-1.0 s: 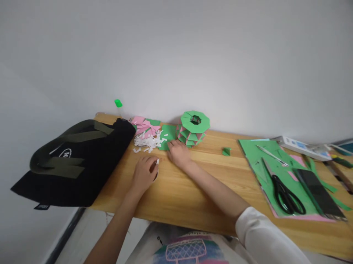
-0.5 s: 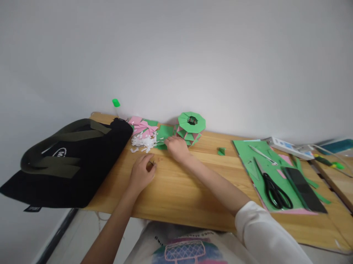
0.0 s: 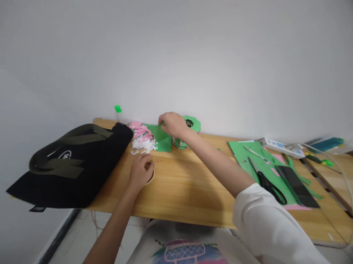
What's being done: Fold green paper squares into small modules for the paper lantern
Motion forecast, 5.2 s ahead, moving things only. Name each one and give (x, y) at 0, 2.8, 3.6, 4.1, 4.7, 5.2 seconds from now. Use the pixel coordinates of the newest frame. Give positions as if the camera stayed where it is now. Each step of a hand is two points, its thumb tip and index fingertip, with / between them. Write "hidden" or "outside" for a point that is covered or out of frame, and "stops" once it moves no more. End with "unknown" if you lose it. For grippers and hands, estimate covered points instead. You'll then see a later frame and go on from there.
green paper sheet: (159, 133) (202, 167) (215, 163) (245, 154) (230, 133) (234, 138)
left hand: (152, 162)/(154, 158) (150, 140)/(150, 137) (213, 157)/(208, 153) (231, 148)/(246, 151) (230, 146)/(224, 115) (229, 136)/(225, 121)
right hand: (163, 125)/(159, 125) (216, 171)/(214, 167) (234, 180)/(228, 177) (247, 137)/(240, 132) (233, 139)/(230, 142) (237, 142)/(239, 152)

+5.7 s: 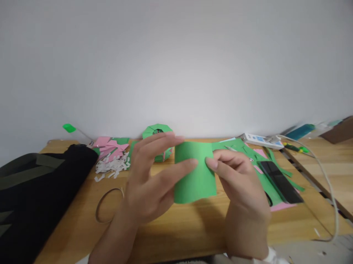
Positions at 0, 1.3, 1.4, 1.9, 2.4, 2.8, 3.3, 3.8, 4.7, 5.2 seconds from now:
green paper sheet: (195, 172) (192, 179) (192, 180) (192, 180) (193, 180) (193, 180) (195, 183) (195, 183) (195, 182) (196, 177)
right hand: (209, 156)/(210, 172) (210, 169)/(212, 170) (210, 169)/(211, 172) (211, 169)/(210, 169) (211, 169)/(211, 170) (211, 168)/(211, 173) (210, 167)/(212, 177) (212, 167)/(213, 176) (212, 167)/(214, 175) (214, 164)/(214, 173)

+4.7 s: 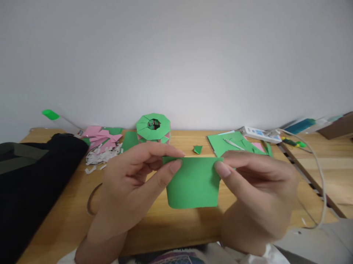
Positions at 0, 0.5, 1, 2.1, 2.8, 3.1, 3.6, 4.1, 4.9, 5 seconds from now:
green paper sheet: (193, 182) (194, 177) (193, 179) (191, 162) (193, 157) (188, 171) (189, 184) (190, 191) (204, 156) (203, 158)
left hand: (179, 159)/(186, 157) (177, 157)/(180, 151) (176, 153)/(177, 144) (171, 149)/(170, 144) (167, 146)/(167, 143) (169, 152)/(172, 153) (187, 167)/(194, 176) (187, 169)/(193, 179) (189, 161)/(191, 166) (186, 160)/(190, 160)
right hand: (213, 164)/(216, 175) (215, 161)/(216, 172) (217, 162)/(216, 168) (218, 158)/(217, 164) (221, 159)/(221, 165) (211, 175)/(212, 185) (198, 166)/(198, 172) (201, 170)/(201, 177) (220, 144)/(224, 129) (219, 146)/(217, 130)

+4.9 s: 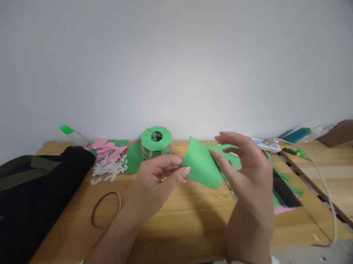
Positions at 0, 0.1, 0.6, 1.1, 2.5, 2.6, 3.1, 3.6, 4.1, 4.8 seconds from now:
green paper sheet: (202, 164) (201, 165) (202, 157) (199, 158) (197, 157) (197, 157) (198, 156) (191, 182) (192, 181) (193, 162)
left hand: (189, 169)/(191, 173) (186, 167)/(189, 167) (185, 164)/(182, 152) (187, 158)/(183, 148) (187, 158)/(183, 148) (187, 159)/(183, 147) (185, 160)/(185, 148) (189, 167)/(191, 175) (187, 166)/(189, 173) (187, 157)/(186, 144)
right hand: (216, 153)/(218, 140) (214, 155)/(211, 141) (215, 153)/(217, 141) (206, 148)/(205, 154) (205, 146)/(206, 154) (205, 146)/(205, 150) (206, 148)/(206, 150) (190, 172)/(191, 180) (194, 169)/(191, 175) (206, 151)/(201, 156)

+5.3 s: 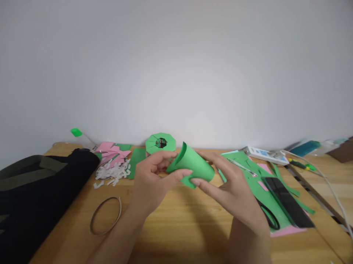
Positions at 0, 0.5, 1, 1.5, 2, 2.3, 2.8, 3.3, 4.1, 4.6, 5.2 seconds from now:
green paper sheet: (191, 166) (193, 187) (196, 188) (193, 175) (202, 185) (203, 188) (201, 189) (203, 182) (197, 187) (194, 196) (186, 198)
left hand: (188, 169)/(181, 157) (192, 176)/(187, 154) (187, 178)/(191, 171) (187, 169)/(190, 165) (193, 176)/(194, 168) (194, 180)/(195, 174) (190, 172)/(192, 171) (198, 175)/(198, 172) (186, 160)/(186, 164) (188, 169)/(192, 177) (189, 178)/(192, 186)
right hand: (192, 179)/(193, 155) (196, 175)/(194, 172) (195, 177)/(187, 162) (203, 172)/(203, 155) (203, 174)/(202, 170) (203, 178)/(203, 176) (199, 178)/(201, 181) (203, 169)/(206, 173) (200, 170)/(207, 176) (197, 171)/(196, 169) (196, 178)/(196, 185)

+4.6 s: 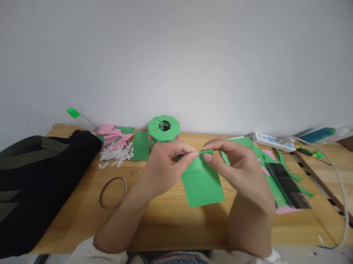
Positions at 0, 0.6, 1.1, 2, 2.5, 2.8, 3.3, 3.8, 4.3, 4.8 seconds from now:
green paper sheet: (201, 180) (193, 182) (203, 182) (203, 143) (199, 149) (197, 150) (202, 156) (196, 162) stops
left hand: (196, 152)/(199, 161) (196, 162)/(199, 170) (196, 157)/(200, 167) (194, 140)/(187, 137) (196, 143)/(190, 141) (198, 146)/(192, 142) (203, 148)/(203, 157) (203, 152)/(204, 157) (202, 153)/(203, 159) (199, 151)/(201, 156)
right hand: (205, 155)/(204, 153) (204, 163)/(204, 169) (207, 157)/(208, 158) (216, 147)/(211, 136) (233, 148)/(220, 143) (209, 160)/(210, 141) (200, 160)/(210, 153) (193, 168)/(205, 159) (192, 172)/(205, 158) (203, 157)/(206, 156)

